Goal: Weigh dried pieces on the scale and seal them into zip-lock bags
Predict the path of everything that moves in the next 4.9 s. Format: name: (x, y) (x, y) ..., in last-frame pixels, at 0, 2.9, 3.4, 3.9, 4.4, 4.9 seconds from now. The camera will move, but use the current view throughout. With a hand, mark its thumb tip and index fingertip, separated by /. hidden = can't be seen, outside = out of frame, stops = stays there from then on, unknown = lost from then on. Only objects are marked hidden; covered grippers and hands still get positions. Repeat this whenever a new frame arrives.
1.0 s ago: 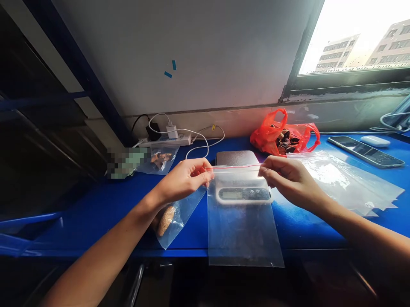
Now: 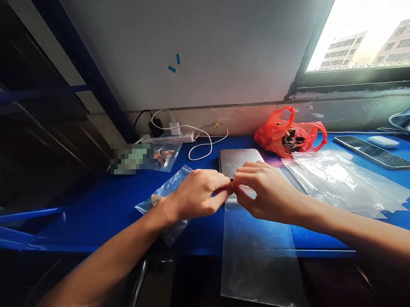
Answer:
clear zip-lock bag with red seal: (167, 203) (182, 211) (173, 214) (177, 211) (179, 212) (216, 240)
left hand: (230, 190)/(228, 199) (208, 188)/(205, 184) (206, 187)/(205, 182) (206, 183)/(208, 183) (212, 183)/(213, 188) (239, 199)/(237, 206)

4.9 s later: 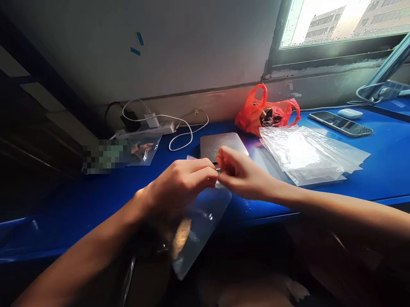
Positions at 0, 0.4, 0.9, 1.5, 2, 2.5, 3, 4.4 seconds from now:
clear zip-lock bag with red seal: (195, 223) (187, 211) (165, 125) (219, 106) (299, 94) (276, 82) (287, 77) (262, 81)
left hand: (213, 180)/(213, 188) (202, 166)/(202, 166) (117, 110)/(122, 108) (171, 140)/(159, 114) (198, 157)/(198, 141) (200, 167)/(206, 153) (202, 171)/(210, 162) (184, 146)/(187, 149)
right hand: (222, 175)/(226, 167) (205, 183)/(223, 185) (214, 154)/(214, 139) (242, 125)/(237, 132) (307, 100)/(313, 98) (281, 74)/(289, 80) (301, 61)/(309, 63) (291, 76)/(284, 72)

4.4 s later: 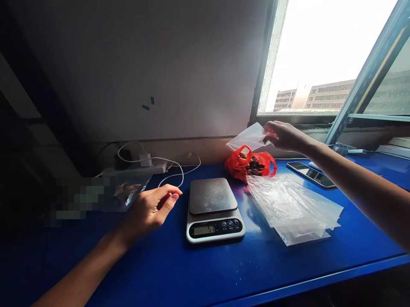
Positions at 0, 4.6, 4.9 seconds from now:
clear zip-lock bag with red seal: (249, 139) (274, 131) (297, 171)
red plastic bag of dried pieces: (249, 165) (256, 157) (254, 161)
left hand: (178, 196)/(181, 197) (241, 138)/(242, 135) (254, 175)/(244, 162)
right hand: (270, 139)/(264, 135) (296, 129)/(296, 130) (326, 181)/(335, 181)

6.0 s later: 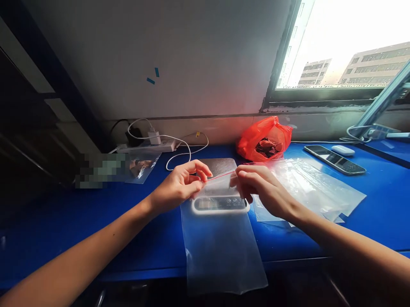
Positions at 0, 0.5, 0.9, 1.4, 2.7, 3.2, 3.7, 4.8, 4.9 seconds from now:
clear zip-lock bag with red seal: (221, 235) (221, 256) (207, 267) (230, 257) hidden hidden (299, 208) hidden hidden
plain clear zip-lock bag: (139, 165) (139, 165) (139, 165) (139, 165) (139, 165) (139, 165) hidden (199, 219) (201, 218)
left hand: (205, 188)/(209, 179) (220, 200)/(222, 199) (220, 204)/(219, 207) (223, 196)/(219, 203) outside/(301, 243) (163, 151)/(169, 149) unknown
right hand: (235, 174)/(244, 193) (233, 199)/(239, 211) (225, 208)/(228, 216) (242, 194)/(255, 206) unknown

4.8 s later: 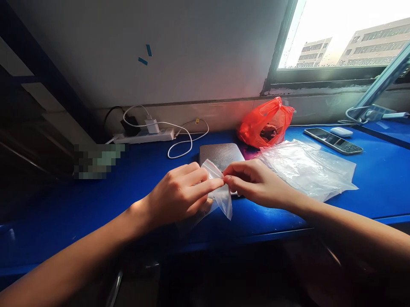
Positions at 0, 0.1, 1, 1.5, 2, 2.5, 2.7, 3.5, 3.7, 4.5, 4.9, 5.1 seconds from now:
plain clear zip-lock bag: (211, 196) (214, 196) (202, 214) (200, 226) (201, 235) (206, 244) (207, 245) (203, 235) (197, 234) (264, 136) (294, 92) (314, 105)
left hand: (207, 190)/(222, 185) (208, 191)/(225, 186) (206, 173)/(211, 159) (206, 183)/(212, 178) (207, 186)/(210, 182) (208, 191)/(210, 188) (209, 190)/(216, 192) (210, 185)/(212, 190) (208, 184)/(207, 187) unknown
right hand: (225, 181)/(225, 189) (228, 180)/(227, 189) (220, 183)/(229, 188) (220, 191)/(224, 196) (222, 192)/(226, 198) (224, 194)/(227, 200) (220, 194)/(225, 199) (222, 188)/(220, 184) (217, 203)/(224, 205) (275, 135)/(262, 133) (302, 122)/(291, 124) (307, 133)/(307, 133)

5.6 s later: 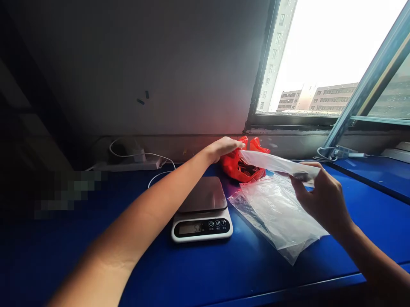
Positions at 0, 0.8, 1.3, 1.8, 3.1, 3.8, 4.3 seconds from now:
plain clear zip-lock bag: (279, 165) (241, 147) (250, 122) (181, 212) (215, 255) outside (216, 299)
left hand: (245, 146)/(243, 147) (218, 151)/(218, 153) (208, 164)/(210, 165) (160, 177)/(162, 184) (175, 216)/(164, 224) (189, 238)/(185, 248) (168, 245)/(155, 256)
right hand: (291, 175)/(291, 171) (240, 133)/(242, 136) (262, 101)/(265, 105) (217, 204)/(214, 219) (226, 197)/(229, 209) (198, 235)/(203, 240) (214, 221)/(216, 224)

